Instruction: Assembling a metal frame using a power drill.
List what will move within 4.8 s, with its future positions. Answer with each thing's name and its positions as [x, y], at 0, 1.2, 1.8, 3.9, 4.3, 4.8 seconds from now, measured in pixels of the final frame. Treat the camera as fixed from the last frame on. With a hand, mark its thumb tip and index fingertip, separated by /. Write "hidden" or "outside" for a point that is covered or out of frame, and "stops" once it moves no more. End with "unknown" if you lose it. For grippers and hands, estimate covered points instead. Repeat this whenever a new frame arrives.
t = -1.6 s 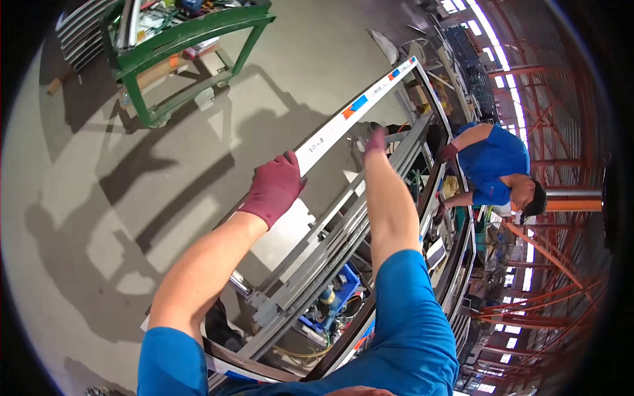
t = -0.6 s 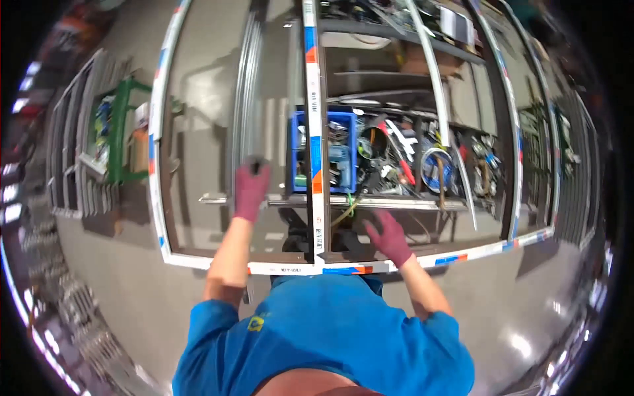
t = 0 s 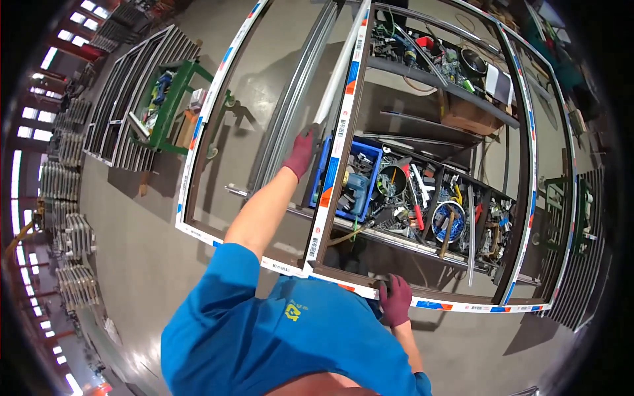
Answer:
wooden-handled hammer: [448, 230] [448, 230] [448, 230] [379, 184] [346, 163] [355, 140]
large metal window frame: [345, 114] [348, 121] [338, 128] [341, 122] stops
long narrow metal strip: [339, 69] [329, 190] [315, 169] [318, 198] [318, 198] [340, 191]
left hand: [313, 129]/[315, 126] [345, 116]/[346, 116] [350, 106]/[332, 98] [377, 206]/[372, 191] [293, 184]/[291, 180] [322, 152]/[320, 156]
right hand: [381, 287]/[391, 276] [389, 288]/[393, 279] [382, 288]/[391, 277] [379, 211]/[382, 184] [359, 165]/[346, 153] [362, 142]/[351, 131]

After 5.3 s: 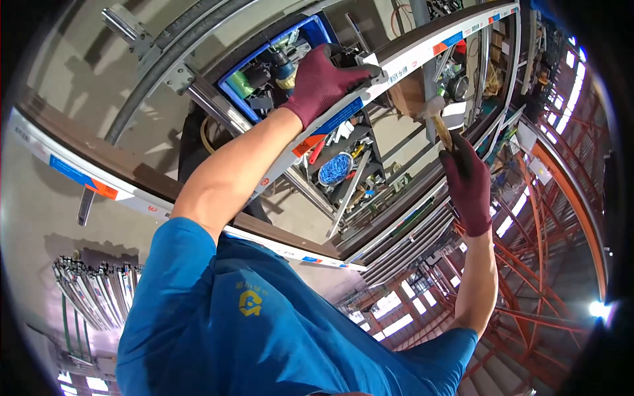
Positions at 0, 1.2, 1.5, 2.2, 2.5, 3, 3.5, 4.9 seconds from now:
wooden-handled hammer: [442, 129] [408, 26] outside [408, 39] [400, 1] [392, 48] outside [336, 192]
left hand: [369, 76]/[345, 57] [379, 77]/[345, 75] [380, 81]/[346, 72] [384, 85]/[351, 73] [387, 85]/[354, 75] [387, 84]/[354, 74] [378, 82]/[347, 74] [281, 132]/[273, 112]
right hand: [448, 155]/[453, 135] [449, 46]/[440, 33] [453, 22]/[441, 14] [441, 47]/[441, 46] [428, 25]/[430, 22] [436, 67]/[429, 56] [455, 35]/[451, 43] [294, 125]/[307, 113]

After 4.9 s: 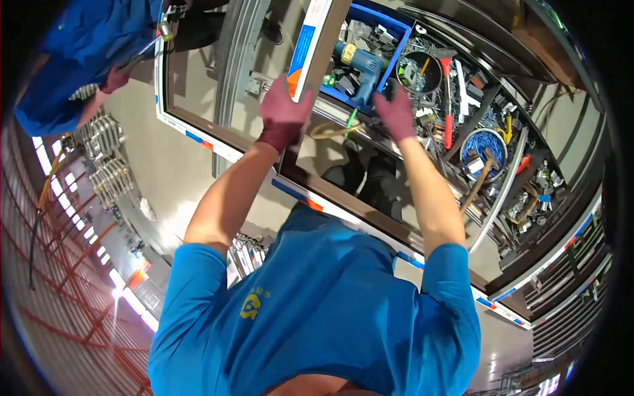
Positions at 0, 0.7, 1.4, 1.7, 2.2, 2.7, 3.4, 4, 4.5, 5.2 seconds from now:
blue power drill: [362, 63] [380, 80] [212, 353] [195, 186] [191, 170] [136, 140] [217, 37] [240, 24] stops
left hand: [309, 93]/[292, 80] [324, 94]/[302, 81] [198, 338]/[131, 241] [214, 240]/[196, 172] [169, 182]/[212, 166] [126, 156]/[146, 140] [211, 34]/[233, 35] [236, 21]/[256, 23] [238, 25]/[253, 14] [245, 31]/[264, 37]
right hand: [376, 95]/[393, 81] [376, 99]/[373, 99] [280, 302]/[331, 321] [252, 200]/[241, 220] [279, 179]/[287, 163] [196, 230]/[195, 226] [309, 62]/[331, 43] [348, 48]/[358, 43] [362, 57]/[374, 45] [346, 64]/[350, 60]

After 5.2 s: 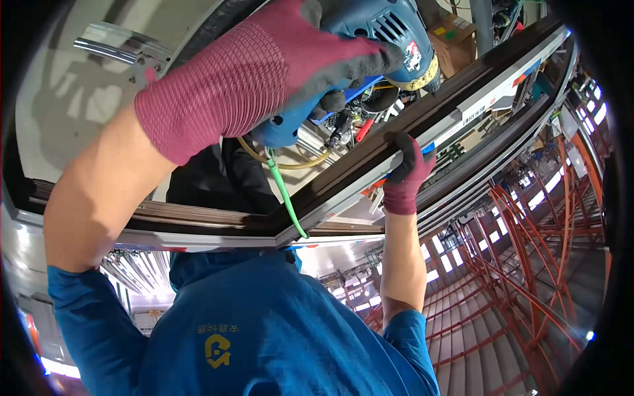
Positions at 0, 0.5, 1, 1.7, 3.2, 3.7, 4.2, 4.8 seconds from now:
blue power drill: [381, 48] [378, 46] [377, 43] [375, 45] [380, 51] [380, 52] [361, 39] [356, 43]
left hand: [381, 71]/[341, 54] [352, 70]/[340, 48] [375, 59]/[343, 44] [355, 53]/[330, 46] [353, 42]/[325, 25] [350, 38]/[340, 27] [319, 59]/[363, 16] [294, 57]/[295, 45]

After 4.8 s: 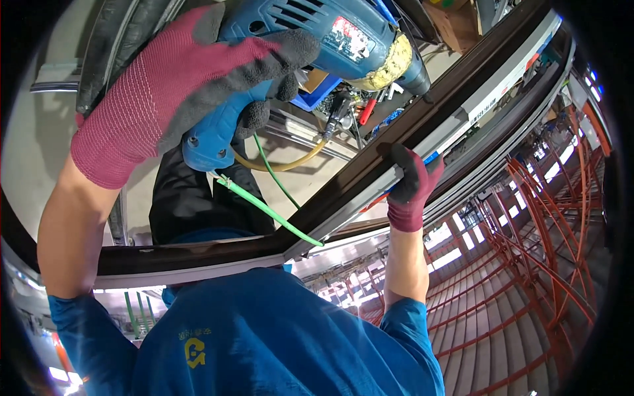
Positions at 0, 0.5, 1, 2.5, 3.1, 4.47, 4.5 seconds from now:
blue power drill: [322, 42] [344, 37] [342, 29] [354, 37] [360, 39] [383, 42] [383, 42]
left hand: [246, 79]/[252, 59] [297, 35]/[290, 23] [300, 28]/[286, 18] [377, 28]/[337, 10] [331, 45]/[300, 36] [337, 30]/[302, 13] [340, 27]/[303, 11]
right hand: [393, 156]/[410, 127] [401, 150]/[401, 142] [397, 151]/[392, 137] [398, 147]/[392, 135] stops

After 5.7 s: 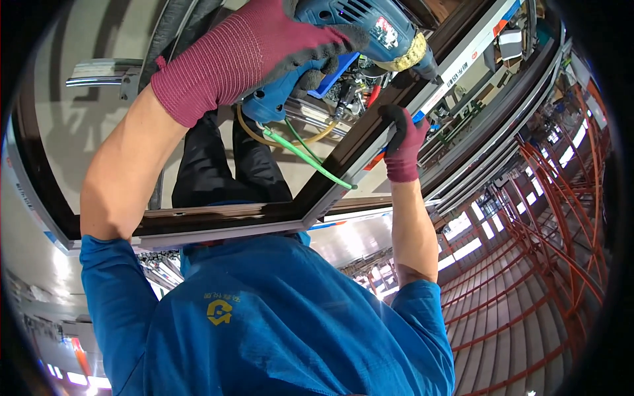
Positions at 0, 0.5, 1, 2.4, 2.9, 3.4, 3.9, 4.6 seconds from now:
blue power drill: [367, 33] [365, 31] [345, 22] outside outside outside outside outside
left hand: [353, 43]/[318, 25] [341, 56]/[305, 24] [308, 19]/[295, 1] [34, 110]/[30, 110] [36, 108]/[34, 110] [35, 108]/[33, 112] [31, 100]/[30, 106] unknown
right hand: [396, 115]/[390, 108] [398, 114]/[389, 107] [397, 103]/[390, 95] outside outside outside outside outside

